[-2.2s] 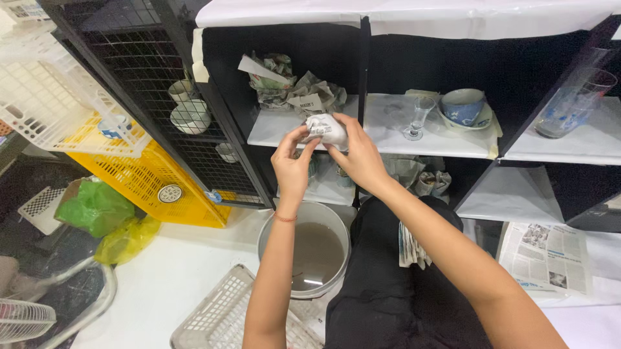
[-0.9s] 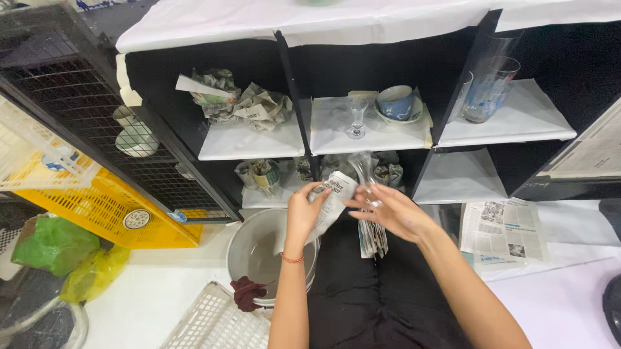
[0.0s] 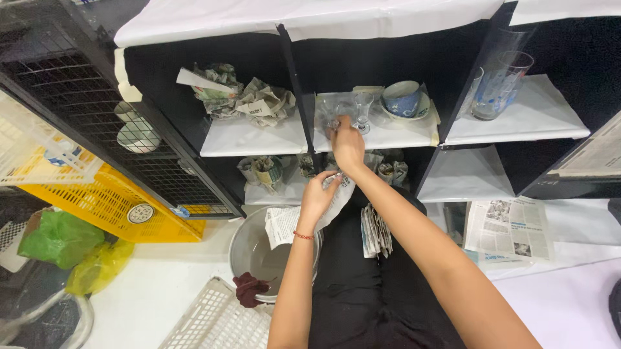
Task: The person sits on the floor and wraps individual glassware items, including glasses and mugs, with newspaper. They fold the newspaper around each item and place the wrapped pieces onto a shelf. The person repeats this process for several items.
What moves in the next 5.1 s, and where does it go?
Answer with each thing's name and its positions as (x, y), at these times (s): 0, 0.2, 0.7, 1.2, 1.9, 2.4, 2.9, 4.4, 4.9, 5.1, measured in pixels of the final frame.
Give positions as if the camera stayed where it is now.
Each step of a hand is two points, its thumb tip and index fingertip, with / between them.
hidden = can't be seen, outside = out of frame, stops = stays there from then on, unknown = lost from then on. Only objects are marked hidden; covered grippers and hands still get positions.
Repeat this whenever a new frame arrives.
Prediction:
black-and-white newspaper strip: (315, 208) (316, 209) (315, 205) (359, 209) (402, 240) (383, 226) (370, 220) (378, 207) (362, 213) (357, 207)
stack of folded newspaper pieces: (376, 231) (376, 231) (376, 231) (376, 231) (376, 231) (376, 231) hidden (369, 227) (364, 217) (360, 209)
left hand: (341, 178)/(336, 173) (341, 178)/(336, 173) (338, 185)/(332, 168) (361, 208)/(344, 174) (397, 258)/(384, 196) (381, 235)/(382, 218) (365, 217)/(358, 194) (361, 225)/(342, 188) (337, 209)/(347, 204) (358, 208)/(356, 203)
right hand: (331, 131)/(340, 120) (328, 128)/(341, 113) (345, 150)/(361, 127) (375, 205)/(371, 195) (434, 202)/(441, 180) (416, 223)/(385, 230) (382, 243)/(376, 239) (395, 222)/(387, 203) (366, 236)/(357, 213) (357, 240)/(360, 205)

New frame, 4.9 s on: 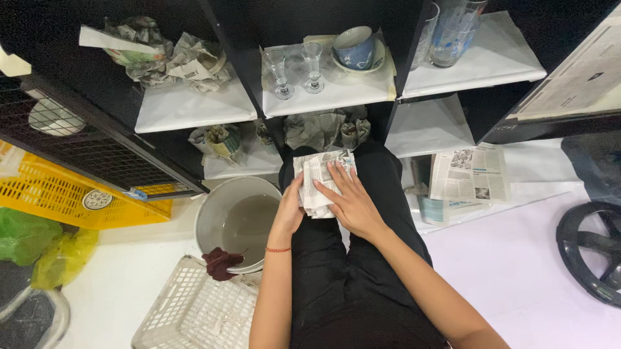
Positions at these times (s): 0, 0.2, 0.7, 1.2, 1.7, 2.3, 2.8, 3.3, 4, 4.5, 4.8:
small clear stemmed glass: (279, 75) (279, 75) (279, 75) (279, 75) (281, 68) (383, 107) (451, 93) (439, 114) (431, 104) (428, 110) (426, 113)
small clear stemmed glass: (312, 68) (312, 68) (312, 68) (312, 68) (304, 64) (409, 112) (515, 36) outside (426, 4) (416, 10) (409, 10)
stack of folded newspaper pieces: (323, 184) (318, 176) (332, 171) (353, 179) stops
left hand: (297, 178)/(308, 172) (318, 176)/(317, 170) (336, 181)/(328, 165) (303, 122)/(286, 101) (284, 72)/(275, 49) (392, 114)/(400, 81) (452, 104)/(450, 86) (448, 124)/(443, 118) (442, 111)/(421, 60) (435, 120)/(419, 69) (434, 122)/(417, 74)
right hand: (326, 205)/(315, 181) (317, 209)/(318, 172) (326, 209)/(336, 168) (332, 131)/(329, 118) (303, 70)/(309, 42) (405, 116)/(431, 74) (505, 53)/(548, 25) outside (418, 20)/outside (409, 26)/(412, 21) (403, 24)/(417, 15)

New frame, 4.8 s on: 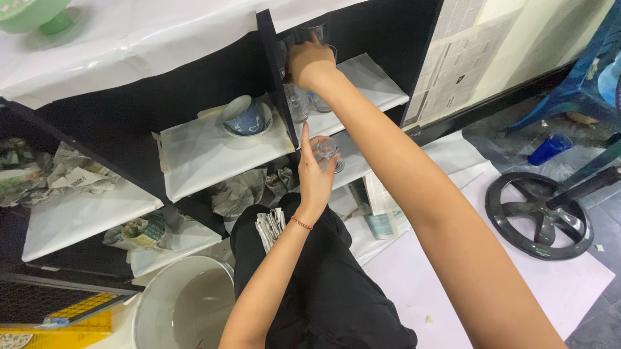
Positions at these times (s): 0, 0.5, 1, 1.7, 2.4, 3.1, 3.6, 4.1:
small clear stemmed glass: (327, 152) (327, 155) (335, 124) (348, 35) (328, 39) (328, 50) stops
left hand: (336, 158)/(306, 122) (339, 161)/(309, 124) (345, 125)/(317, 100) (307, 88)/(300, 70) (307, 86)/(301, 83) (322, 132)/(323, 103) (330, 135)/(328, 102) (333, 137)/(328, 102)
right hand: (287, 79)/(297, 69) (285, 80)/(301, 61) (346, 122)/(325, 92) (343, 36)/(360, 6) (324, 38)/(339, 6) (321, 51)/(326, 43) (329, 45)/(323, 40) (324, 46)/(326, 42)

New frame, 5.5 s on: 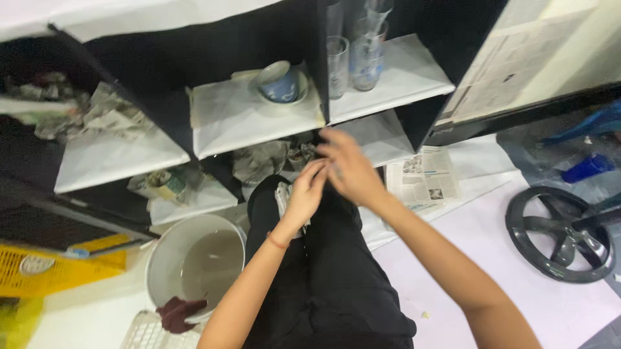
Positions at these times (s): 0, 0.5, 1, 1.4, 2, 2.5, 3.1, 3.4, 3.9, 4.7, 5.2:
left hand: (327, 170)/(331, 159) (253, 209)/(248, 193) (251, 178)/(250, 164) (277, 168)/(276, 160) (291, 162)/(291, 159) (289, 160)/(276, 146) (275, 173)/(271, 165) (266, 180)/(270, 166) (262, 181)/(264, 164) (217, 192)/(204, 178) (220, 176)/(214, 163)
right hand: (326, 164)/(322, 145) (265, 201)/(255, 186) (290, 111)/(284, 95) (307, 162)/(295, 156) (299, 155)/(296, 151) (286, 153)/(289, 146) (293, 156)/(293, 151) (294, 154)/(292, 153) (297, 155)/(295, 152) (224, 207)/(215, 187) (216, 198)/(218, 179)

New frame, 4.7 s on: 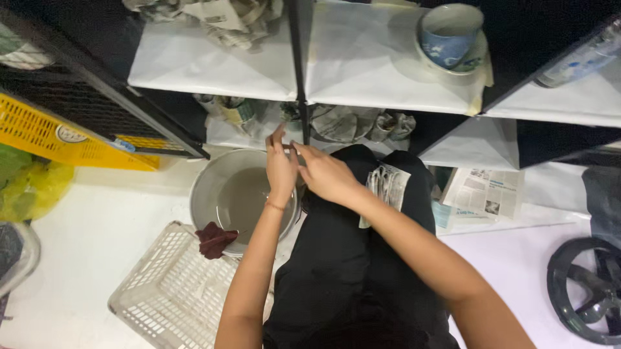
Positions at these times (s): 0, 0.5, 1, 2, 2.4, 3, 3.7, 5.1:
crumpled newspaper sheet with colour print: (290, 112) (288, 108) (274, 110) (396, 281) (412, 329) (415, 321) (400, 291) (426, 318)
left hand: (291, 144)/(282, 123) (286, 118)/(285, 102) (281, 124)/(273, 115) (416, 298)/(393, 250) (421, 334)/(396, 291) (424, 342)/(393, 280) (405, 298)/(395, 293) (423, 317)/(401, 293)
right hand: (302, 170)/(297, 142) (285, 148)/(292, 127) (289, 146)/(291, 129) (396, 287)/(408, 255) (422, 345)/(436, 305) (425, 301)/(433, 292) (406, 314)/(420, 300) (433, 336)/(454, 301)

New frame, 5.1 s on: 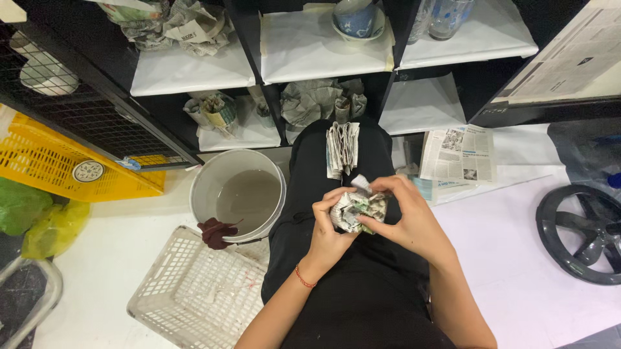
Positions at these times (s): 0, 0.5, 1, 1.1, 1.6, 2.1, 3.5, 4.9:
crumpled newspaper sheet with colour print: (357, 209) (362, 209) (354, 216) (351, 221) (330, 223) (325, 234) (356, 178) (357, 167)
small brown ceramic cup: hidden hidden (342, 197) (340, 198) (334, 199) hidden hidden (355, 214)
left hand: (366, 223)/(339, 200) (368, 225)/(338, 199) (347, 209)/(322, 177) (360, 219)/(324, 185) (354, 227)/(338, 198) (339, 219)/(337, 188) (353, 221)/(340, 187) (362, 231)/(352, 221)
right hand: (363, 220)/(373, 190) (380, 211)/(386, 204) (390, 226)/(376, 202) (386, 237)/(368, 214) (369, 222)/(350, 218) (348, 218)/(355, 200) (362, 207)/(365, 178) (393, 184)/(377, 176)

